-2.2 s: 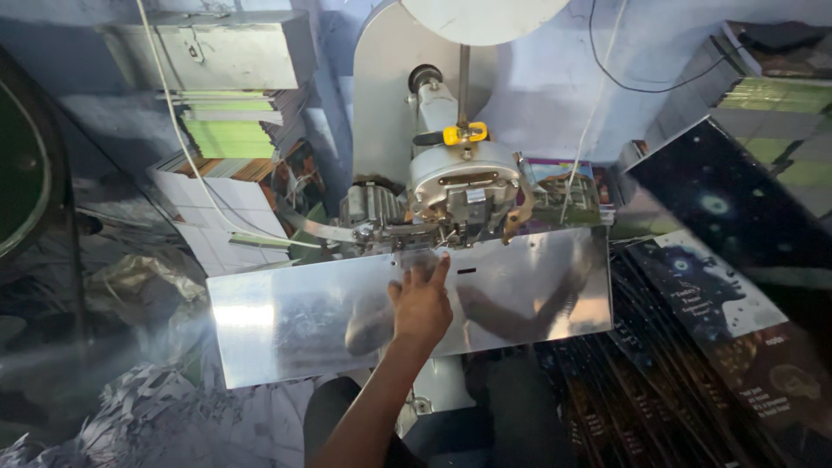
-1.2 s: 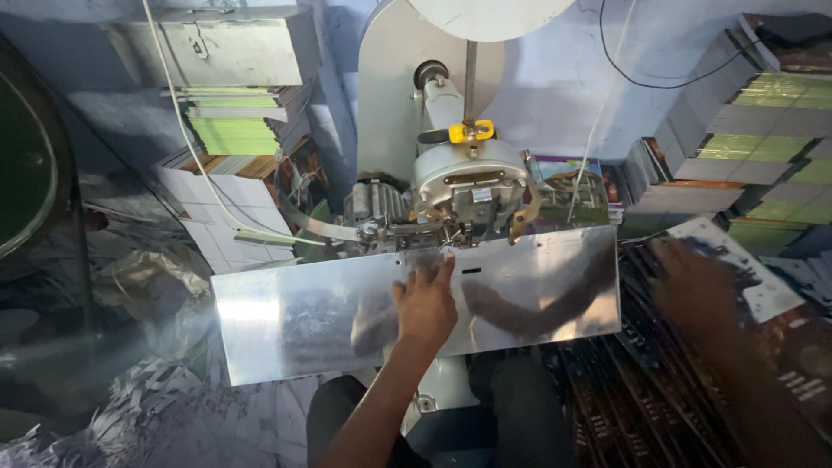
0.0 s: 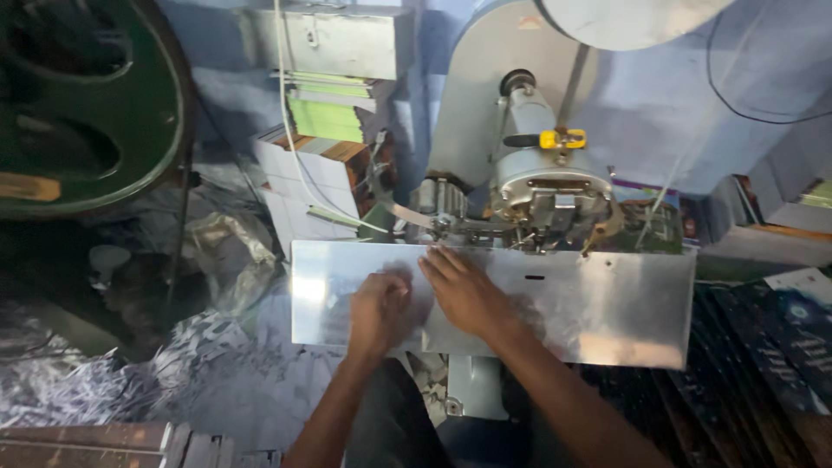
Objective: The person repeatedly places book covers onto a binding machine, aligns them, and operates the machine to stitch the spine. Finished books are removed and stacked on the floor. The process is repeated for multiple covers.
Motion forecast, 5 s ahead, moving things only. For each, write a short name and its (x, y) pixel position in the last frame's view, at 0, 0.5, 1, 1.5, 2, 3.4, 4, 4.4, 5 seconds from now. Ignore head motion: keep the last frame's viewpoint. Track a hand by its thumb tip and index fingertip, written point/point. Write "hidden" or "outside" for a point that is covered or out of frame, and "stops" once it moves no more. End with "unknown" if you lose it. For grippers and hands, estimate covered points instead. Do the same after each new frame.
long blue and brown notebook: (71, 450) (71, 450) (71, 450) (71, 450) outside outside outside outside outside
left hand: (401, 294)/(401, 286) (311, 300)/(305, 287) (211, 407)/(186, 380) outside/(116, 449) outside (287, 440)/(259, 434) (235, 392)/(233, 374) (233, 390)/(232, 371) (226, 387)/(218, 373)
right hand: (438, 288)/(424, 260) (387, 271)/(396, 236) (386, 272)/(395, 237) (387, 271)/(395, 238) (385, 274)/(392, 239) (272, 425)/(268, 421) (330, 396)/(323, 375) (333, 394)/(324, 369) (328, 395)/(342, 339)

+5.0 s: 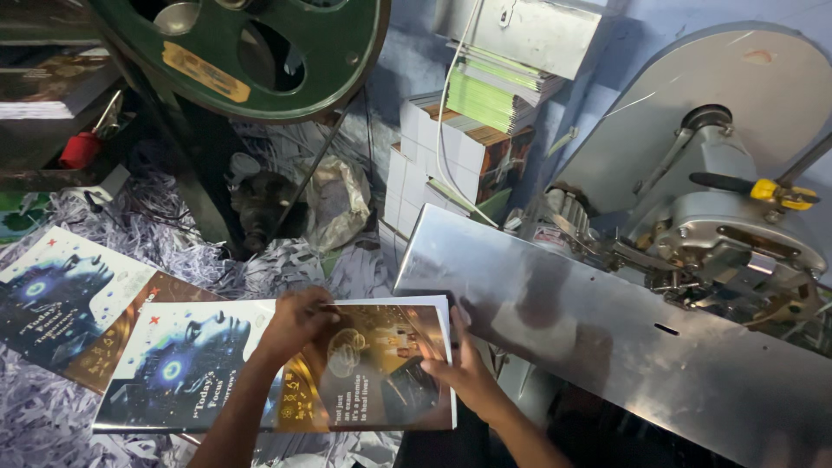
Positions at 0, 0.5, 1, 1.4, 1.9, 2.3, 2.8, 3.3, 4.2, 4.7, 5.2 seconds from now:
long blue and brown notebook: (276, 364) (277, 370) (286, 379) (289, 379) (289, 375) (316, 348) (360, 308) (366, 279) (354, 279) (347, 234) (383, 209)
left hand: (334, 319)/(330, 303) (338, 322)/(336, 311) (342, 332)/(338, 308) (341, 333)/(336, 314) (339, 326)/(335, 304) (303, 295)/(284, 284) (207, 247)/(177, 246) (145, 322)/(153, 274) (140, 212)/(127, 191) (121, 136)/(111, 117) (230, 106)/(227, 89)
right hand: (427, 363)/(448, 316) (435, 397)/(430, 395) (441, 389)/(438, 387) (444, 388)/(437, 384) (441, 390)/(430, 393) (484, 368)/(471, 376) (543, 350)/(531, 355) (549, 331)/(539, 334) (581, 314)/(559, 309) (554, 317)/(540, 315) (556, 274)/(539, 267)

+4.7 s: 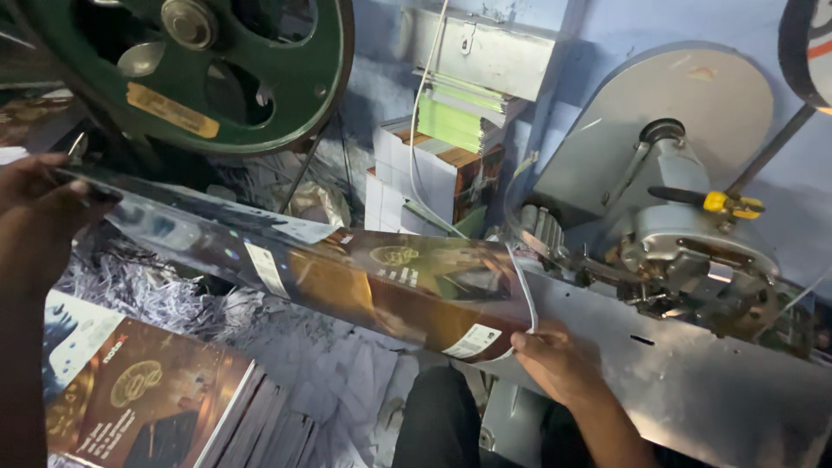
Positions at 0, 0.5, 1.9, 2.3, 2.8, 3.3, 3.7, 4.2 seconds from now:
long blue and brown notebook: (306, 273) (342, 248) (479, 319) (489, 325) (492, 325) (507, 332) (537, 342) (557, 345)
left hand: (80, 192)/(69, 174) (192, 153)/(189, 136) (363, 236)/(366, 222) (373, 242)/(377, 225) (374, 241)/(378, 225) (386, 245)/(383, 232) (412, 253)/(408, 236) (424, 258)/(423, 239)
right hand: (522, 339)/(508, 337) (523, 294)/(507, 288) (656, 345)/(672, 355) (667, 352)/(684, 316) (672, 356)/(687, 317) (692, 364)/(709, 331) (722, 373)/(741, 332) (750, 379)/(769, 337)

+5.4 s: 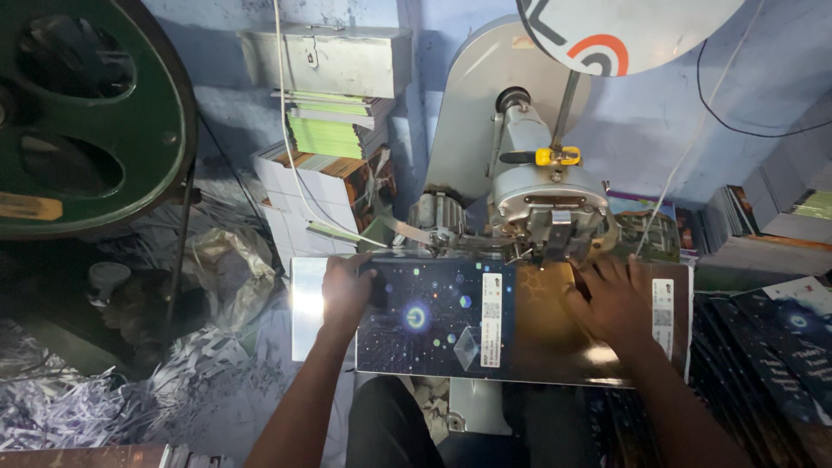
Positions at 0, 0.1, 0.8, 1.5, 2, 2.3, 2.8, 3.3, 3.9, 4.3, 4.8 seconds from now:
long blue and brown notebook: (515, 320) (515, 320) (561, 321) (573, 325) (607, 326) (609, 325) (629, 327) (659, 330) (671, 328) (676, 332) (704, 336)
left hand: (373, 274)/(366, 254) (372, 273)/(366, 253) (407, 284)/(408, 270) (421, 282)/(424, 272) (446, 295)/(455, 273) (451, 293)/(460, 273) (465, 297)/(477, 275) (490, 310)/(499, 276) (496, 313)/(507, 281) (499, 314)/(508, 280) (503, 318)/(509, 277)
right hand: (571, 292)/(578, 258) (569, 291)/(578, 257) (558, 290)/(575, 255) (551, 291)/(564, 261) (557, 288)/(577, 258) (563, 290)/(583, 264) (543, 294)/(555, 260) (553, 294)/(570, 259) (564, 293)/(581, 266) (637, 315)/(625, 258) (698, 315)/(689, 271)

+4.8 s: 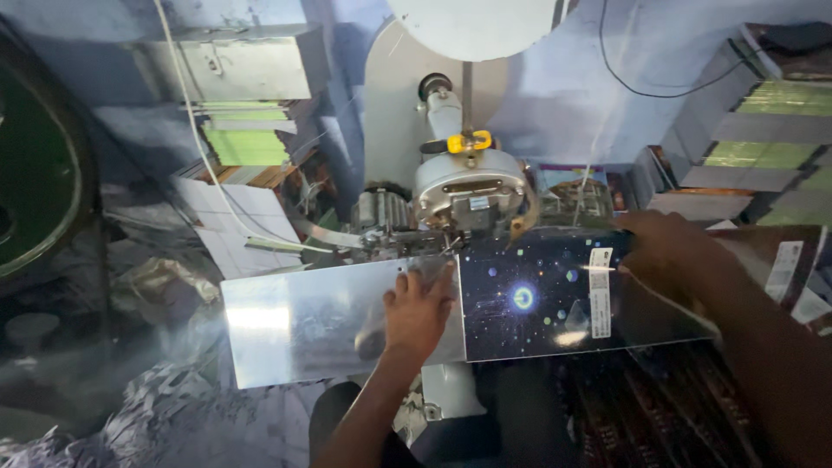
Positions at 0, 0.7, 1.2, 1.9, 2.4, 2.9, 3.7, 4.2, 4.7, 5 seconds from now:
long blue and brown notebook: (630, 289) (761, 286) outside (765, 360) (735, 344) (735, 344) (735, 344) (735, 344) hidden hidden
left hand: (450, 304)/(448, 263) (457, 308)/(451, 265) (457, 308)/(453, 266) (463, 310)/(456, 268) (453, 307)/(449, 266) (419, 311)/(410, 307) (322, 317)/(328, 315) (225, 375)/(222, 371) outside/(101, 466) outside
right hand: (625, 270)/(613, 229) (783, 286)/(799, 269) outside (694, 332)/(707, 294) (611, 301)/(618, 260) (496, 310)/(487, 279) (352, 303)/(347, 266) (323, 293)/(333, 258) stops

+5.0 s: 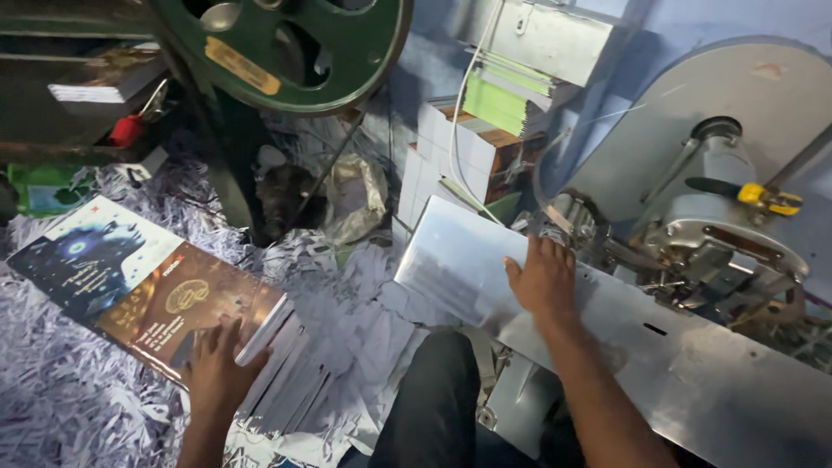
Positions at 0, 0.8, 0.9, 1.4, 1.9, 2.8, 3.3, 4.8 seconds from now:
long blue and brown notebook: (146, 289) (146, 289) (146, 289) (149, 293) (151, 291) (196, 302) (224, 315) (282, 317)
left hand: (269, 353)/(239, 318) (235, 375)/(235, 329) (234, 375)/(237, 330) (244, 372)/(238, 346) (226, 367)/(167, 373) (292, 350)/(283, 335) (326, 367)/(311, 350) (346, 276)/(349, 264)
right hand: (506, 261)/(531, 238) (505, 261)/(531, 238) (505, 261)/(531, 238) (504, 263)/(529, 238) (503, 262)/(529, 236) (387, 309)/(403, 273) (346, 335)/(343, 324) (414, 321)/(436, 280)

